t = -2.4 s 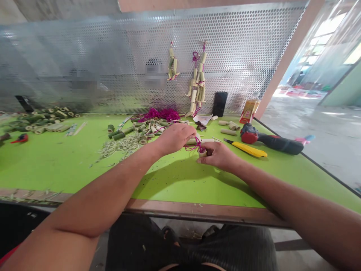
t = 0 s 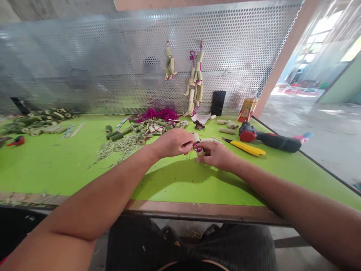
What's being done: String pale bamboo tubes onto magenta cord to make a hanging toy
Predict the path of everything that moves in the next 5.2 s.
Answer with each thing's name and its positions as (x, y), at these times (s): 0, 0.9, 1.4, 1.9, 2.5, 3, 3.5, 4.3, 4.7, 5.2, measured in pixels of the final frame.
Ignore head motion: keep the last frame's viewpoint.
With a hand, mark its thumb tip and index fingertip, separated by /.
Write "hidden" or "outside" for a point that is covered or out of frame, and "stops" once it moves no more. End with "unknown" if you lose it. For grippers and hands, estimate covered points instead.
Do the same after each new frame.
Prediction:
short pale bamboo tube: (200, 152) (200, 150) (202, 149) (201, 149) (201, 149) (201, 150) (201, 154) (206, 160) stops
magenta cord strung with bamboo pieces: (197, 145) (197, 144) (195, 146) (192, 147) (190, 152) (191, 150) (194, 144) (200, 141) (196, 146) (205, 143)
left hand: (189, 142)/(188, 147) (190, 139)/(198, 140) (197, 156)/(200, 148) (197, 150)/(200, 149) (200, 147)/(196, 146) (201, 143)/(202, 145) (199, 140)/(198, 134) (202, 140)/(202, 128) (204, 140)/(204, 131) (203, 143)/(205, 135)
right hand: (196, 160)/(193, 150) (198, 155)/(192, 141) (199, 154)/(193, 139) (198, 152)/(194, 138) (198, 155)/(195, 134) (198, 155)/(195, 137) (199, 160)/(194, 145) (197, 150)/(198, 142) (197, 146)/(199, 136) (207, 140)/(207, 135)

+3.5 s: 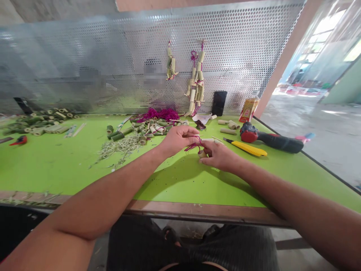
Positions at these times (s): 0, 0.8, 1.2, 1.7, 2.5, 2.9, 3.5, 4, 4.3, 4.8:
short pale bamboo tube: (202, 154) (208, 160) stops
magenta cord strung with bamboo pieces: (195, 145) (201, 142) (197, 146) (207, 143) (199, 143) (199, 144) (198, 146) (203, 142) stops
left hand: (201, 141)/(199, 134) (203, 140)/(203, 129) (205, 140)/(206, 131) (204, 143)/(207, 136) (202, 134)/(201, 140) (202, 135)/(201, 132) (206, 157)/(208, 131) (203, 142)/(202, 142) (203, 143)/(199, 147) (203, 145)/(198, 149)
right hand: (200, 160)/(195, 145) (199, 150)/(199, 142) (199, 147)/(201, 136) (208, 141)/(208, 135) (203, 147)/(204, 146) (200, 148)/(200, 147) (199, 156)/(196, 161) (203, 142)/(209, 148) (205, 139)/(207, 143) (204, 146)/(203, 148)

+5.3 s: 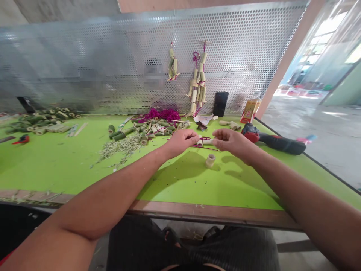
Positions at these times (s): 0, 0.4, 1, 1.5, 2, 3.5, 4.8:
short pale bamboo tube: (210, 160) (210, 158) (212, 148) (210, 149) (211, 149) (208, 151) (204, 140)
left hand: (201, 138)/(198, 142) (199, 138)/(197, 141) (198, 142)/(194, 146) (199, 147)/(195, 150) (199, 147)/(196, 150) (201, 150)/(199, 154) (201, 136)/(201, 144)
right hand: (210, 143)/(212, 138) (205, 165)/(206, 159) (208, 156)/(212, 153) (206, 157)/(208, 154) (207, 154)/(201, 149) (206, 156)/(202, 153) (203, 156)/(203, 136)

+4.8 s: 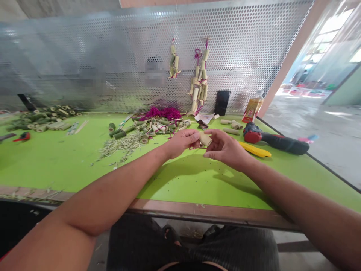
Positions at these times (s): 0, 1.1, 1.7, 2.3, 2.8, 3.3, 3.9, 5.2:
short pale bamboo tube: (205, 139) (197, 134) (191, 129) (192, 131) (193, 132) (192, 132) (202, 159) (190, 133)
magenta cord strung with bamboo pieces: (199, 145) (204, 144) (203, 143) (203, 142) (203, 142) (203, 142) (206, 143) (199, 142)
yellow utility knife: (254, 150) hidden (240, 136) (220, 134) (218, 136) (217, 136) hidden (265, 154)
long thin wooden stick: (180, 120) (180, 120) (180, 120) (180, 120) (180, 120) (180, 120) (180, 120) (213, 93)
left hand: (202, 135)/(202, 143) (193, 125)/(196, 133) (187, 123)/(189, 129) (189, 125)/(189, 132) (189, 127)/(191, 133) (187, 125)/(189, 132) (204, 152)/(198, 159) (187, 125)/(189, 133)
right hand: (203, 155)/(204, 135) (216, 140)/(216, 129) (243, 137)/(238, 136) (222, 137)/(214, 131) (220, 139)/(215, 136) (222, 137)/(217, 133) unknown

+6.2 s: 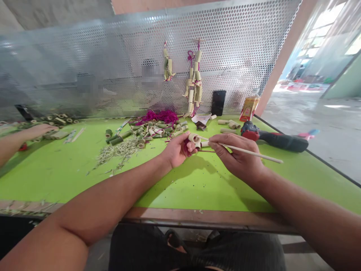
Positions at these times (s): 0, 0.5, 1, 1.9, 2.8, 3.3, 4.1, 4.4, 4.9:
short pale bamboo tube: (194, 139) (195, 139) (195, 139) (197, 142) (196, 143) (196, 143) (194, 143) (193, 142) (198, 148)
long thin wooden stick: (241, 150) (241, 149) (241, 150) (242, 130) (241, 139) (238, 138) (224, 135) (230, 131) (234, 139)
left hand: (191, 131)/(194, 140) (191, 131)/(194, 139) (191, 132)/(194, 140) (194, 135)/(198, 142) (193, 133)/(198, 143) (194, 134)/(197, 141) (193, 133)/(196, 137) (192, 132)/(195, 136) (198, 136)/(201, 139)
right hand: (213, 144)/(208, 144) (213, 145)/(207, 145) (213, 146)/(207, 147) (214, 136)/(214, 147) (213, 141)/(211, 146) (211, 141)/(210, 148) (210, 141)/(215, 150) (221, 130)/(225, 141) (229, 128)/(234, 130)

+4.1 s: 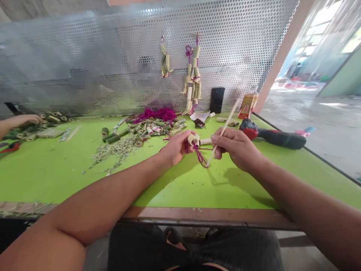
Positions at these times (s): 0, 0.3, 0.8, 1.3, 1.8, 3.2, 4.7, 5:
short pale bamboo tube: (193, 141) (192, 140) (197, 146) (201, 149) (201, 155) (185, 145) stops
magenta cord strung with bamboo pieces: (200, 148) (198, 147) (202, 147) (206, 150) (203, 157) (187, 151) (183, 149) (183, 150)
long thin wooden stick: (223, 132) (229, 128) (232, 136) (236, 139) stops
left hand: (191, 130)/(195, 134) (190, 130)/(193, 134) (196, 134)/(199, 137) (200, 141)/(203, 139) (188, 148)/(199, 144) (178, 147)/(192, 141) (177, 147)/(191, 142) (178, 145)/(190, 145)
right hand: (209, 139)/(214, 148) (220, 127)/(224, 138) (227, 125)/(232, 127) (196, 168)/(207, 176) (204, 206)/(223, 214) (204, 202)/(214, 198) (187, 176)/(189, 180) (198, 174)/(191, 171)

